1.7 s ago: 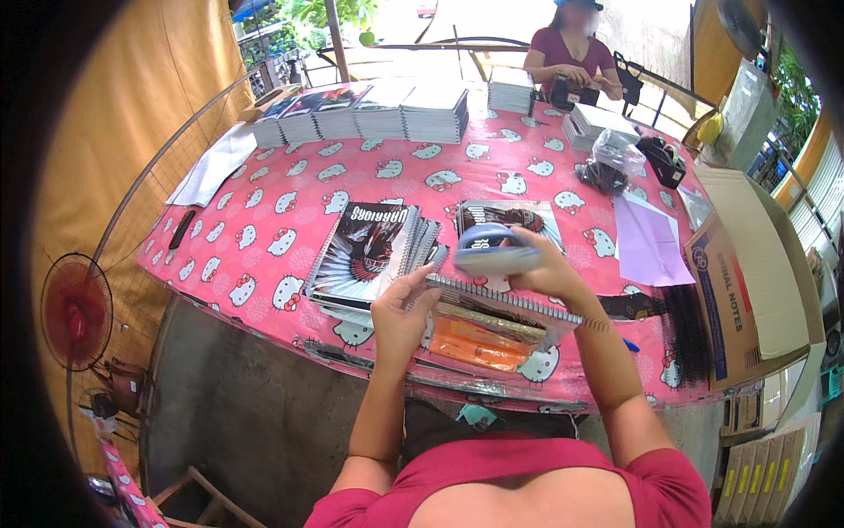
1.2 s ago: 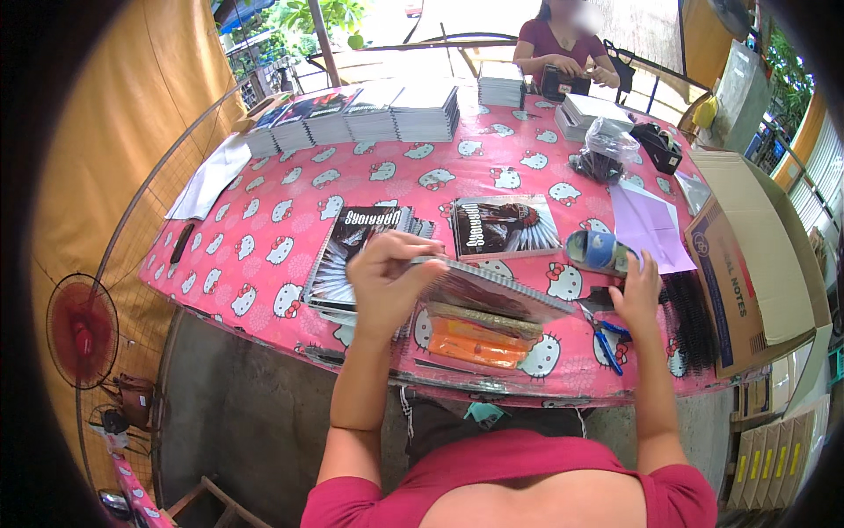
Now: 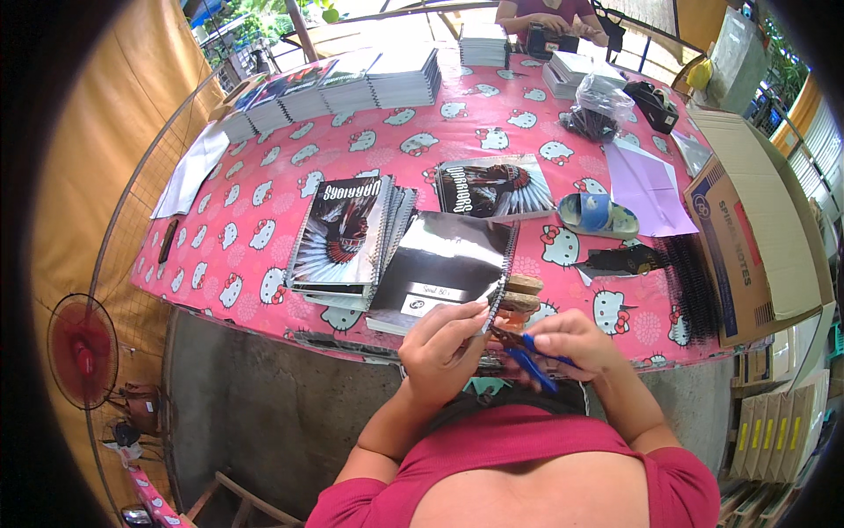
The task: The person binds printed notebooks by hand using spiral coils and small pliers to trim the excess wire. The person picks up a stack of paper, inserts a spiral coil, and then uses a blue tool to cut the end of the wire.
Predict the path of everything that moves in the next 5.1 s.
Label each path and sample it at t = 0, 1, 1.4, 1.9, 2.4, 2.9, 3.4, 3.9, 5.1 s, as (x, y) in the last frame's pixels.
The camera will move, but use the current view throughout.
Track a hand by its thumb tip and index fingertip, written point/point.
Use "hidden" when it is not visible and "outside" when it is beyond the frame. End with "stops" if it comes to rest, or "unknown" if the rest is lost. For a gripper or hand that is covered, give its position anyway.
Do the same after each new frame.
blue-handled pliers: (527, 355) (599, 300) stops
Warriors notebook: (442, 271) (344, 231) (337, 234) stops
Warriors notebook: (493, 187) (498, 186) (486, 223) (472, 280) (488, 278) stops
black spiral coil: hidden hidden hidden hidden (684, 253) (611, 281) (598, 301) (598, 298) (584, 295)
left hand: (486, 323)/(483, 312) (315, 250)/(296, 244) (422, 239)/(383, 209) (521, 303)/(517, 246) (541, 292)/(536, 277) (539, 297)/(535, 281) (542, 298)/(536, 278) (537, 301)/(534, 285) (522, 297)/(510, 272)
right hand: (534, 350)/(512, 339) (543, 184)/(560, 179) (563, 239)/(569, 226) (538, 317)/(544, 297) (664, 255)/(669, 246) (577, 295)/(581, 276) (576, 295)/(570, 283) (550, 304)/(562, 282) (599, 235)/(615, 224)

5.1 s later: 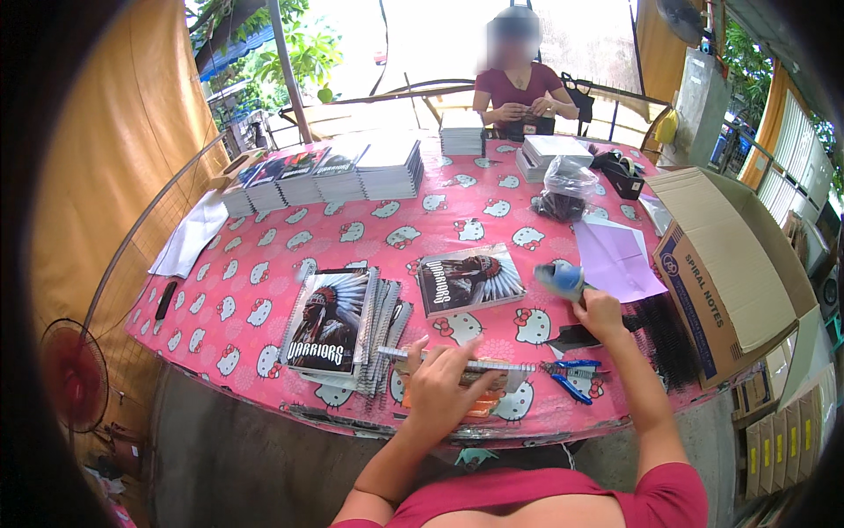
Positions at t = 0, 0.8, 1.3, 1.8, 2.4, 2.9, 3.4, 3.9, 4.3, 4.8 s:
blue slide sandal: (564, 281) (506, 323) (465, 317) (444, 301) (568, 297) stops
blue-handled pliers: (570, 376) (570, 376) (570, 376) (570, 376) (570, 376) (536, 417) (512, 424) (565, 381) stops
Warriors notebook: (455, 364) (456, 362) (458, 361) (461, 359) (427, 366) (441, 358) (447, 361) (287, 331) (325, 325) (324, 326)
Warriors notebook: (471, 279) (471, 279) (471, 279) (471, 279) (471, 279) (471, 279) (471, 279) (471, 279) (464, 280) (479, 327)
black spiral coil: (547, 368) (514, 359) (492, 355) (474, 348) (429, 358) (494, 362) (500, 361) (297, 332) hidden hidden
left hand: (491, 376)/(479, 355) (468, 364)/(447, 347) (440, 359)/(413, 335) (407, 352)/(389, 325) (391, 367)/(360, 367) (483, 407)/(480, 399) (468, 395)/(473, 386) (214, 246)/(224, 238) (365, 298)/(350, 274) (412, 331)/(403, 308)
right hand: (569, 310)/(583, 298) (531, 329)/(522, 308) (498, 330)/(488, 310) (468, 324)/(458, 301) (570, 352)/(591, 315) (529, 426)/(533, 392) (530, 411)/(513, 411) (540, 335)/(555, 315) (507, 283)/(526, 276) (527, 361)/(534, 352)

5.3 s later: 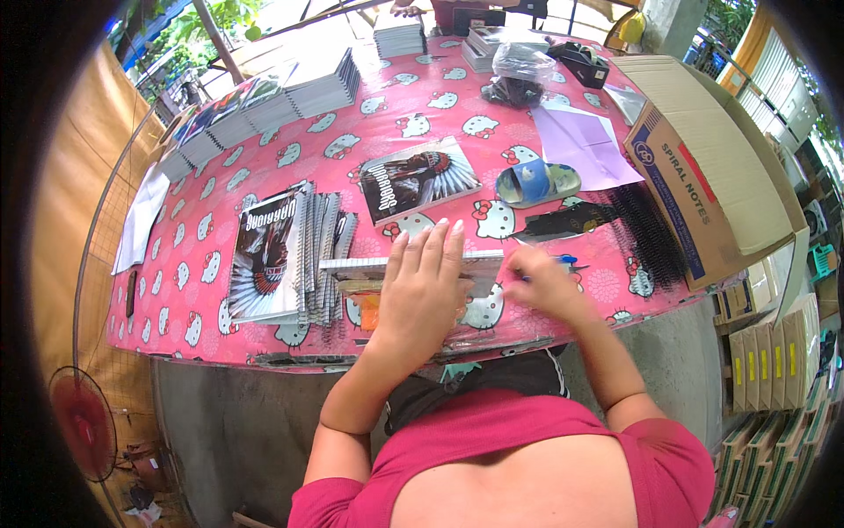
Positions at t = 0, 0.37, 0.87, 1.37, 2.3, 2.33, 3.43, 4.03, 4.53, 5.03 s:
blue slide sandal: (538, 183) (538, 183) (538, 183) (538, 183) (600, 205) (591, 228) (439, 210) (403, 210) (534, 187) (534, 187)
Warriors notebook: (411, 273) (419, 266) (417, 267) (417, 269) (417, 272) (417, 272) (427, 267) (423, 266) (402, 250) (410, 266)
black spiral coil: hidden (636, 209) (555, 252) (547, 261) (535, 267) (535, 267) (468, 255) (438, 252) (411, 231) (474, 270)
left hand: (469, 279)/(461, 224) (486, 273)/(476, 259) (483, 272)/(479, 258) (479, 274)/(477, 256) (480, 280)/(460, 269) (480, 280)/(460, 269) (403, 268)/(372, 253) (357, 266)/(341, 242) (348, 232)/(325, 220) (450, 319)/(449, 289)
right hand: (514, 275)/(519, 257) (617, 212)/(622, 199) (533, 265)/(533, 245) (519, 265)/(514, 242) (545, 213)/(538, 190) (539, 232)/(526, 206) (467, 230)/(452, 200) (427, 221)/(410, 195) (548, 226)/(559, 198) (477, 322)/(473, 282)

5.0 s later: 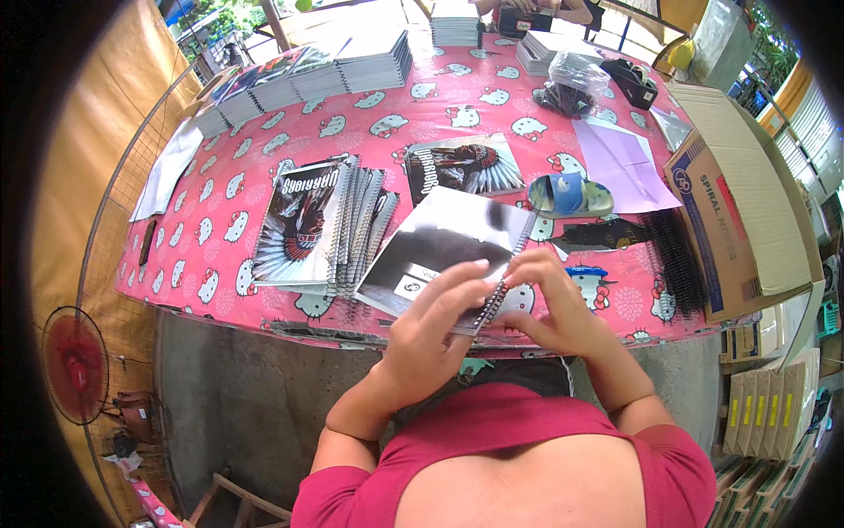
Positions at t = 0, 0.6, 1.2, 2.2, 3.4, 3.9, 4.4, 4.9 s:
blue-handled pliers: (584, 275) (584, 275) (568, 290) (561, 285) (607, 278) stops
Warriors notebook: (446, 257) (434, 255) (439, 255) (333, 183) (293, 223) stops
Warriors notebook: (464, 166) (464, 166) (464, 166) (464, 166) (487, 229) (433, 262) (437, 259) (443, 259)
black spiral coil: (509, 269) (498, 273) (505, 263) (263, 177) hidden hidden hidden hidden
black spiral coil: hidden hidden hidden hidden hidden hidden (619, 240) (584, 268)
left hand: (479, 315)/(485, 285) (477, 315)/(468, 299) (476, 310)/(482, 296) (247, 249)/(238, 272) (392, 238)/(388, 220) (417, 279)/(344, 238) (504, 279)/(506, 231) (512, 274)/(507, 257)
right hand: (504, 322)/(506, 281) (492, 303)/(486, 283) (563, 300)/(575, 273) (551, 301)/(561, 271) (527, 281)/(528, 243) (502, 316)/(512, 271) (608, 251)/(601, 232) (552, 271)/(559, 258)

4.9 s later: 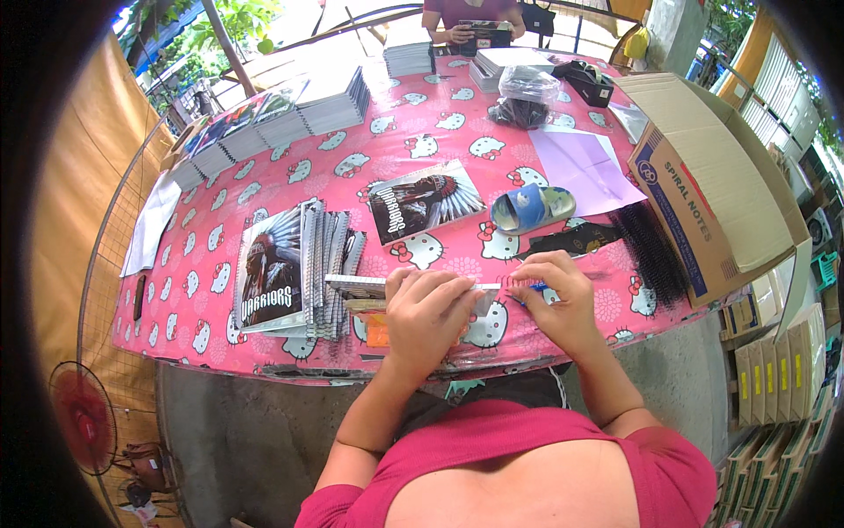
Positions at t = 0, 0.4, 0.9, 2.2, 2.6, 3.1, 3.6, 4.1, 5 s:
blue slide sandal: (533, 209) (533, 209) (533, 209) (544, 208) (561, 248) (499, 239) (422, 244) (385, 251) (515, 198)
Warriors notebook: (411, 289) (410, 292) (413, 297) (412, 292) (412, 294) (419, 293) (418, 293) (425, 292) (444, 285)
black spiral coil: (547, 280) (537, 284) (525, 294) (521, 287) (531, 291) (498, 288) (457, 281) (443, 283) (478, 278)
left hand: (475, 296)/(468, 281) (475, 296)/(465, 274) (474, 302)/(468, 288) (462, 300)/(444, 281) (462, 304)/(442, 286) (426, 298)/(396, 282) (365, 292)/(351, 273) (331, 279)/(335, 268) (461, 291)/(457, 272)
right hand: (517, 287)/(521, 273) (507, 293)/(509, 281) (489, 300)/(495, 280) (528, 236)/(531, 197) (506, 267)/(495, 239) (477, 265)/(464, 236) (436, 269)/(414, 238) (414, 257)/(397, 227) (454, 298)/(462, 251)

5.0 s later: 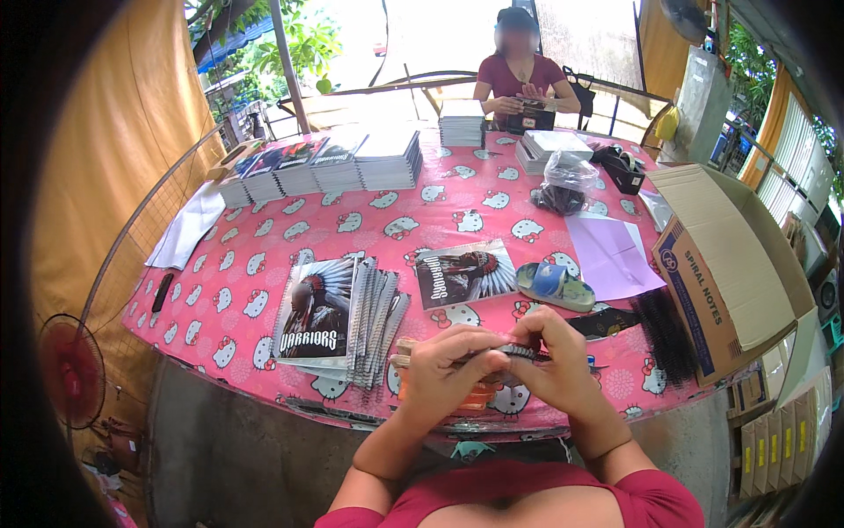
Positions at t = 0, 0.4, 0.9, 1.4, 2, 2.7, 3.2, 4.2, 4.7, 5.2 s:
Warriors notebook: (488, 354) (506, 365) (477, 361) (310, 302) stops
Warriors notebook: (466, 273) (466, 273) (466, 273) (466, 274) (466, 260) (460, 352) (460, 355) (450, 356) stops
black spiral coil: (518, 351) (534, 363) (498, 354) (331, 298) hidden hidden hidden hidden hidden hidden
left hand: (503, 360)/(501, 345) (488, 364)/(504, 348) (471, 353)/(471, 344) (313, 235)/(318, 198) (358, 284)/(323, 250) (419, 351)/(397, 310) (444, 359)/(370, 318) (510, 368)/(506, 353) (504, 369)/(502, 352) (496, 367)/(490, 349)
right hand: (496, 366)/(509, 327) (501, 369)/(518, 345) (497, 364)/(500, 340) (494, 278)/(515, 265) (497, 247)/(508, 225) (505, 387)/(503, 375) (624, 315)/(637, 304) (546, 367)/(545, 351) (523, 372)/(533, 351) (560, 303)/(571, 289)

